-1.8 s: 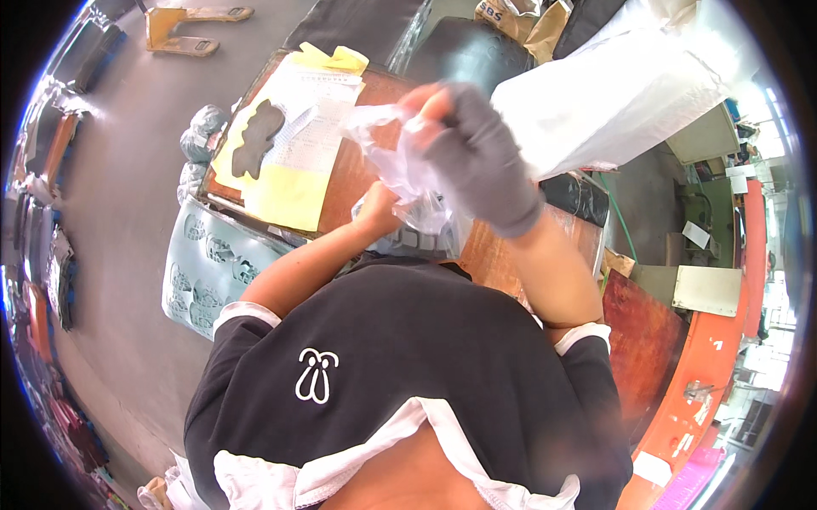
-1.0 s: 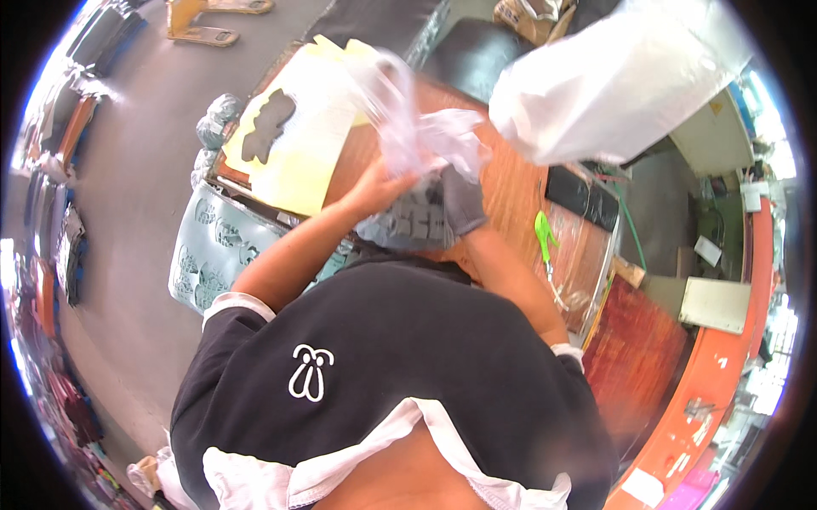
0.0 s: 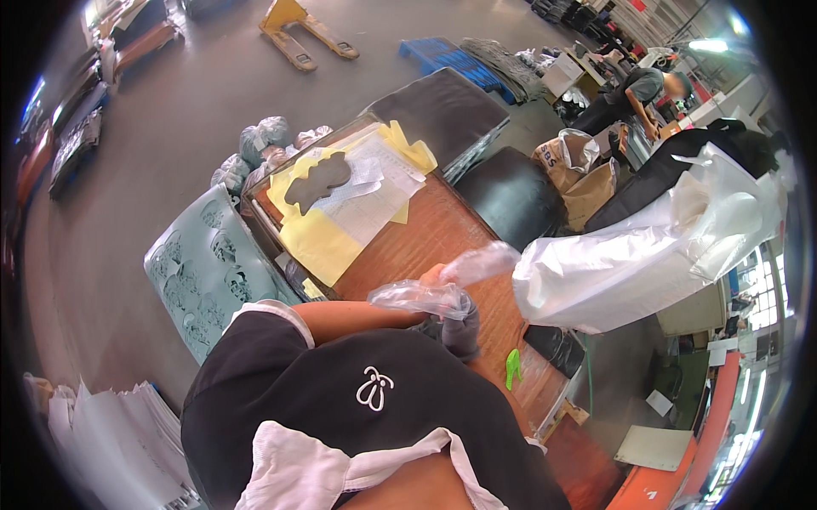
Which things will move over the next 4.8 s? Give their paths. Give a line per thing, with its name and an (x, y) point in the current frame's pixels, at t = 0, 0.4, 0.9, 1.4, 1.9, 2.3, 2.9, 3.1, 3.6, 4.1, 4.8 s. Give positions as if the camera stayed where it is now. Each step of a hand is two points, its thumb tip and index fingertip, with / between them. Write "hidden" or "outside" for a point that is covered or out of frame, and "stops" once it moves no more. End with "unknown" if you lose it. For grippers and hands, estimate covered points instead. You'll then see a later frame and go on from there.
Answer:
clear plastic bag of teal cut pieces: (431, 319) (432, 324) (435, 321) (430, 322) (425, 319) (428, 320) (427, 325) (426, 326) (426, 321) (411, 325) (429, 317)
left hand: (454, 283)/(462, 282) (468, 310)/(474, 307) (472, 276)/(473, 297) (458, 308)/(475, 294) (462, 294)/(470, 272) (466, 289)/(458, 273) (469, 310)/(480, 281) (463, 292)/(464, 280) (385, 300)/(377, 300) (454, 300)/(456, 299) (441, 343)/(457, 337)
right hand: (450, 306)/(442, 297) (456, 291)/(460, 287) (503, 276)/(495, 276) (474, 307)/(474, 285) (456, 296)/(457, 293) (466, 297)/(460, 287) (485, 284)/(490, 281) (490, 288)/(488, 288) (494, 313)/(493, 315) (451, 342)/(455, 318) (467, 349)/(470, 338)

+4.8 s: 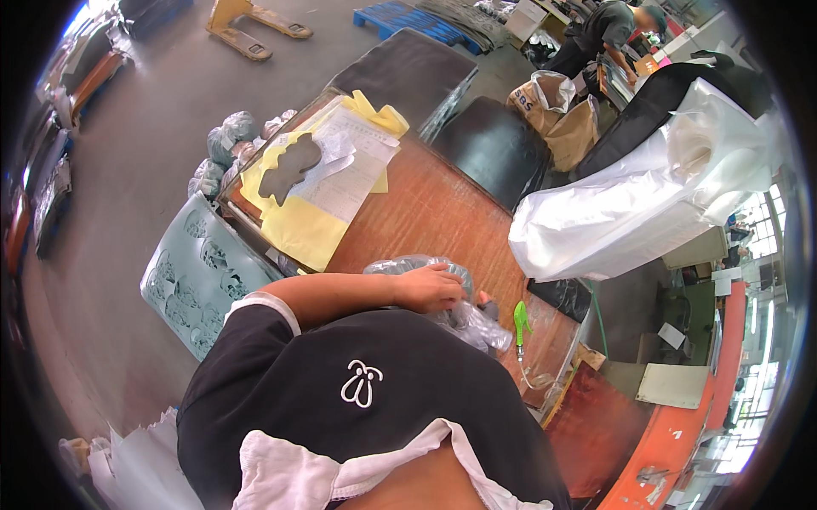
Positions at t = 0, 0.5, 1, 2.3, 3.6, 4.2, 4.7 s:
clear plastic bag of teal cut pieces: (428, 283) (423, 289) (437, 207) (427, 155) stops
left hand: (443, 310)/(459, 301) (443, 297)/(455, 287) (470, 148)/(468, 172) (303, 222)/(305, 215) (318, 219)/(317, 221) (314, 216)/(315, 217) (317, 222)/(316, 218)
right hand: (472, 311)/(473, 299) (465, 316)/(454, 304) (492, 219)/(469, 210) (416, 270)/(425, 263) (407, 288)/(417, 283) stops

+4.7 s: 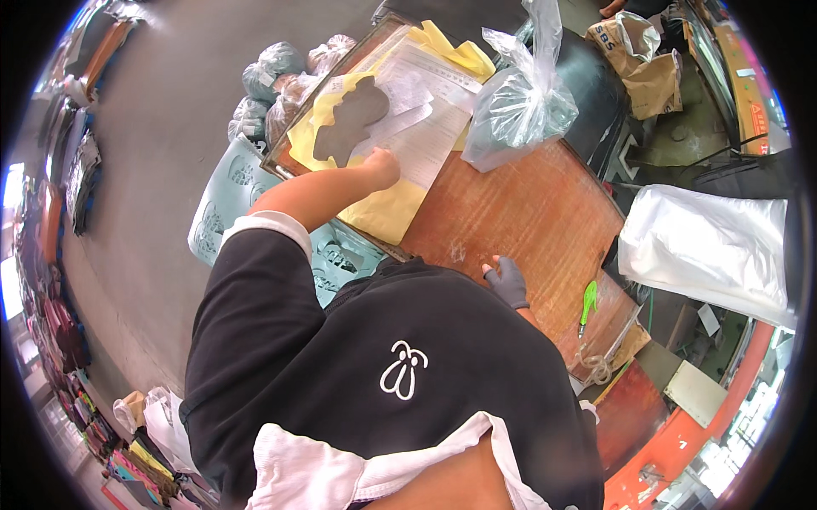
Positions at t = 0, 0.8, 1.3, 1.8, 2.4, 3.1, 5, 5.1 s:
left hand: (384, 175)/(382, 168) (390, 174)/(389, 173) (375, 163)/(377, 162) (388, 178)/(387, 177) (384, 170)/(386, 170) (374, 155)/(370, 154) (442, 198)/(450, 182) (437, 198)/(443, 182)
right hand: (484, 266)/(494, 259) (489, 271)/(499, 262) (484, 267)/(494, 260) (483, 265)/(494, 255) (486, 269)/(496, 261) (461, 236)/(469, 214) (499, 169)/(515, 137) (497, 174)/(513, 143)

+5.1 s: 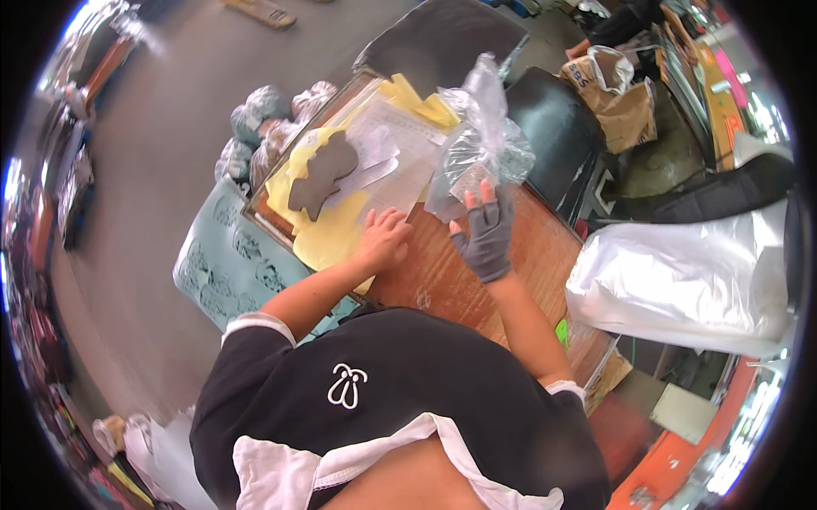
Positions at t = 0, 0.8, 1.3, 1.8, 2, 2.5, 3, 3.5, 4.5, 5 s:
left hand: (402, 247)/(408, 232) (324, 213)/(308, 186) (416, 235)/(424, 208) (456, 185)/(478, 176) (458, 194)/(483, 178) (498, 420)/(519, 421) (523, 506)/outside outside outside outside
right hand: (455, 224)/(467, 195) (434, 293)/(436, 283) (446, 321)/(450, 315) (453, 406)/(450, 404) (440, 429)/(436, 425) (453, 480)/(453, 474) outside outside outside outside

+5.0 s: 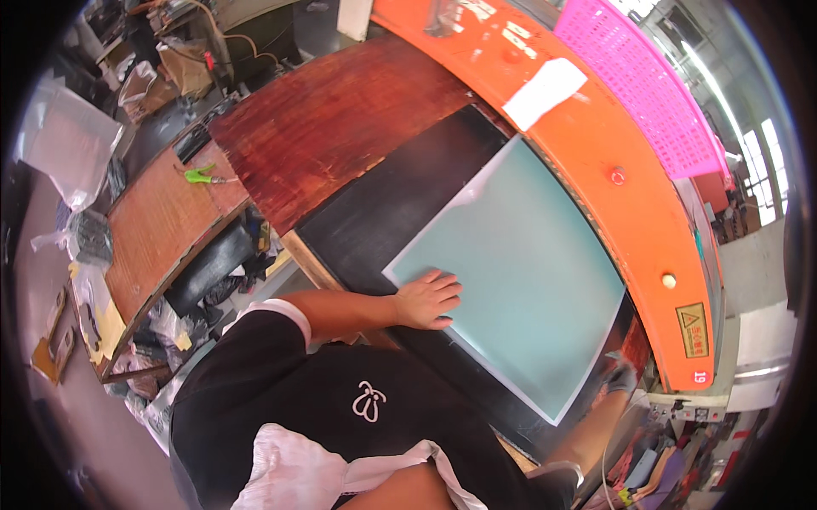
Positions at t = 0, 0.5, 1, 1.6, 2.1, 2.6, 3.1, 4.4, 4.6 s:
teal slotted cutout piece: (618, 366) (431, 182) (375, 131) (336, 157) stops
left hand: (446, 320)/(454, 302) (435, 198)/(439, 196) (362, 107)/(373, 106) (310, 168)/(309, 163) (382, 209)/(382, 179) (319, 185)/(315, 172) (316, 182)/(316, 174) (388, 246)/(403, 219) (456, 314)/(481, 291)
right hand: (627, 359)/(621, 353) (448, 221)/(444, 223) (433, 320)/(430, 312) (445, 338)/(440, 340) (458, 351)/(452, 352) (469, 356)/(461, 357) (472, 355)/(464, 355) (459, 372)/(458, 369) (487, 383)/(488, 381)

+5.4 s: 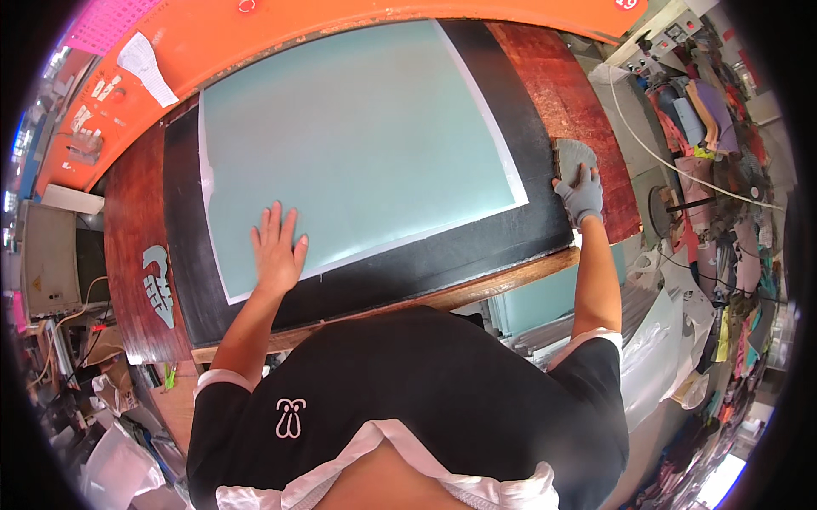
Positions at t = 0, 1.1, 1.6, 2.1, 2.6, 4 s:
gray tapered cutting die: (574, 166) (297, 205) (258, 221) (269, 216) (272, 214) (246, 99)
black sliding cutting board with wooden edge: (396, 268) (396, 268) (396, 268) (396, 268) (396, 268) (336, 116)
left hand: (304, 241)/(293, 212) (244, 278)/(242, 259) (212, 234)/(208, 217) (219, 189)/(225, 175) (213, 185)/(223, 173) (239, 135)/(234, 145)
right hand: (555, 183)/(586, 164) (282, 212)/(296, 175) (267, 253)/(284, 203) (288, 279)/(270, 238) (287, 277)/(267, 236) outside

